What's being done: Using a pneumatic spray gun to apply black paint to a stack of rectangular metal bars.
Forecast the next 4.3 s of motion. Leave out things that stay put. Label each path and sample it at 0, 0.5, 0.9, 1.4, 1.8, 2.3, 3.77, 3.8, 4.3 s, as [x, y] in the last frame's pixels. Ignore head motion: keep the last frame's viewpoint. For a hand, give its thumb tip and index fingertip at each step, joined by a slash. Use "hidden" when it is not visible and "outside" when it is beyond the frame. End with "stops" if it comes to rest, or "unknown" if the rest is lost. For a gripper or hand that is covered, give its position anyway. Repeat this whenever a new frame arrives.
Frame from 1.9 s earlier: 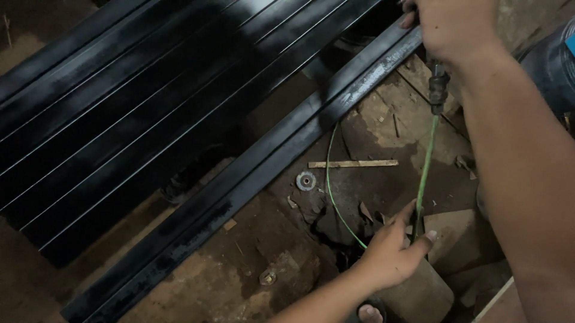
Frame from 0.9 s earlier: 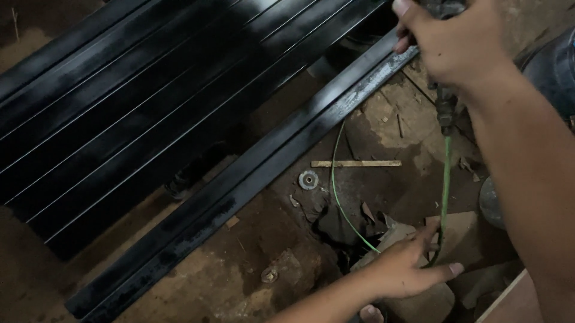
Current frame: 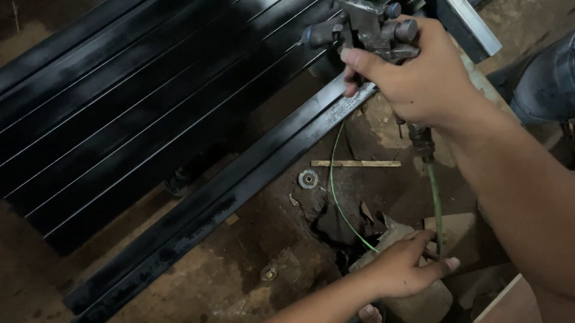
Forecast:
metal spray gun: [376, 32] [391, 24] [421, 10] [451, 6] [455, 86] [464, 84] [358, 42] [357, 41] [342, 28]
green air hose: [438, 224] [436, 224] [437, 213] [436, 208] [432, 203] [436, 207] [425, 231] [422, 231] [410, 224]
left hand: [456, 259]/[445, 240] [453, 262]/[443, 239] [452, 257]/[440, 230] [448, 249]/[438, 226] [446, 247]/[428, 217] [447, 259]/[428, 225] [447, 272]/[436, 256] [444, 271]/[434, 254] [433, 256]/[425, 252]
right hand: [345, 49]/[354, 67] [365, 40]/[391, 28] [392, 18]/outside outside outside outside [342, 61]/[336, 78] [339, 60]/[331, 78] [324, 44]/[332, 53]

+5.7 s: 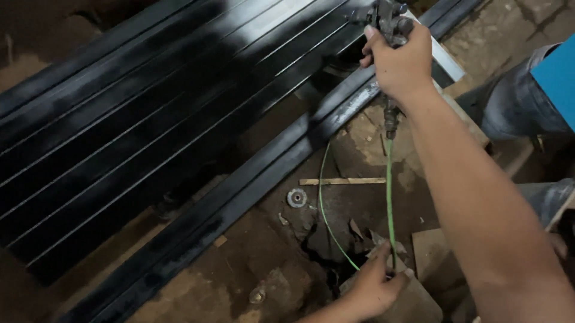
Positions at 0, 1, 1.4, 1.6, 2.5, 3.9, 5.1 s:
metal spray gun: [388, 20] outside [366, 8] [347, 21] [302, 44] outside [308, 41]
green air hose: [391, 224] [405, 223] [404, 234] [404, 234] [397, 241] [392, 223] [394, 238]
left hand: [412, 266]/[387, 241] [432, 285]/[401, 255] [428, 295]/[409, 262] [430, 301]/[412, 277] [403, 269]/[405, 281] [409, 280]/[386, 253] [413, 295]/[413, 277]
right hand: [370, 26]/[373, 44] [374, 3]/[392, 3] [344, 20]/[352, 36] [327, 38]/[344, 31] [286, 63]/[294, 72] outside/[377, 12] [293, 55]/[307, 54]

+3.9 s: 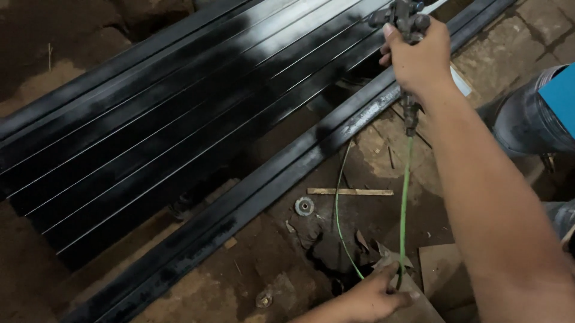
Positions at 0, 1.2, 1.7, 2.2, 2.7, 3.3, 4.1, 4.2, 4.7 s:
metal spray gun: [404, 20] [331, 62] [369, 42] [406, 32] [424, 93] [386, 32] [406, 97] [409, 95] [392, 30]
green air hose: [402, 233] [405, 248] [396, 242] [397, 238] [414, 232] [415, 237] [398, 232] [399, 231] [404, 232]
left hand: [419, 289]/[396, 263] [423, 303]/[422, 288] [414, 300]/[406, 294] [413, 300]/[391, 271] [425, 295]/[403, 264] [426, 301]/[412, 272] [415, 290]/[393, 261] [414, 287]/[393, 258] [423, 292]/[410, 266]
right hand: [389, 25]/[393, 36] [317, 74]/[329, 73] [350, 50]/[357, 64] [388, 30]/[400, 23] [400, 15]/outside [369, 38]/[382, 25] [395, 18]/[397, 18] [398, 15]/[399, 19] [367, 22]/[375, 18]

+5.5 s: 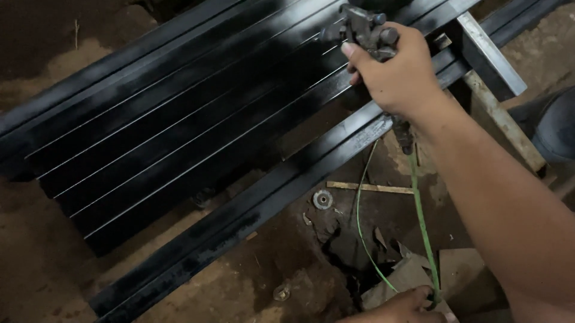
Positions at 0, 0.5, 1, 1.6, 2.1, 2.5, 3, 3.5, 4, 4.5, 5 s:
metal spray gun: [365, 32] [337, 47] [368, 32] [419, 14] [438, 16] [430, 99] [433, 14] [389, 19] [342, 27] [345, 20] [392, 7]
green air hose: [427, 244] [420, 248] [416, 246] [415, 238] [412, 236] [414, 237] [419, 238] [417, 244] [409, 243] [405, 242] [407, 235]
left hand: [465, 304]/[457, 301] [452, 310]/[438, 312] [451, 310]/[431, 313] [442, 301]/[427, 300] [438, 299]/[421, 284] [437, 300]/[413, 272] [437, 297]/[423, 282] [442, 308]/[424, 303] [440, 305]/[422, 301] [436, 305]/[421, 294] [442, 302]/[415, 282]
right hand: [346, 44]/[353, 56] [318, 65]/[328, 75] [348, 42]/[353, 50] [399, 12]/[413, 16] [415, 7]/[421, 5] outside [405, 3]/outside [366, 22]/[384, 21] [321, 37]/[327, 50] [324, 34]/[329, 42] [371, 5]/[376, 28]

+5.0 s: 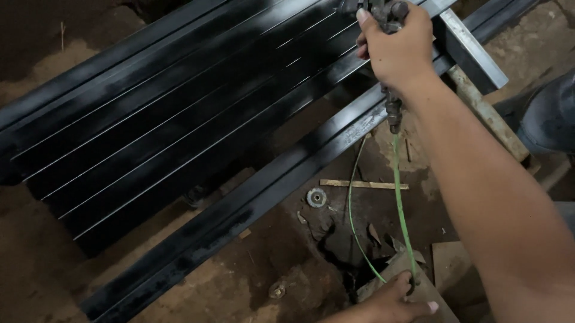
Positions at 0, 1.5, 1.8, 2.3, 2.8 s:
metal spray gun: [383, 13] [444, 81] [431, 87] [412, 84] outside
green air hose: [404, 233] [425, 227] [426, 230] [408, 225] [404, 210]
left hand: [440, 297]/[413, 279] [440, 296]/[416, 264] [446, 297]/[415, 273] [433, 290]/[419, 280] [398, 262]/[374, 258]
right hand: [363, 11]/[368, 33] outside outside/[403, 4] outside outside

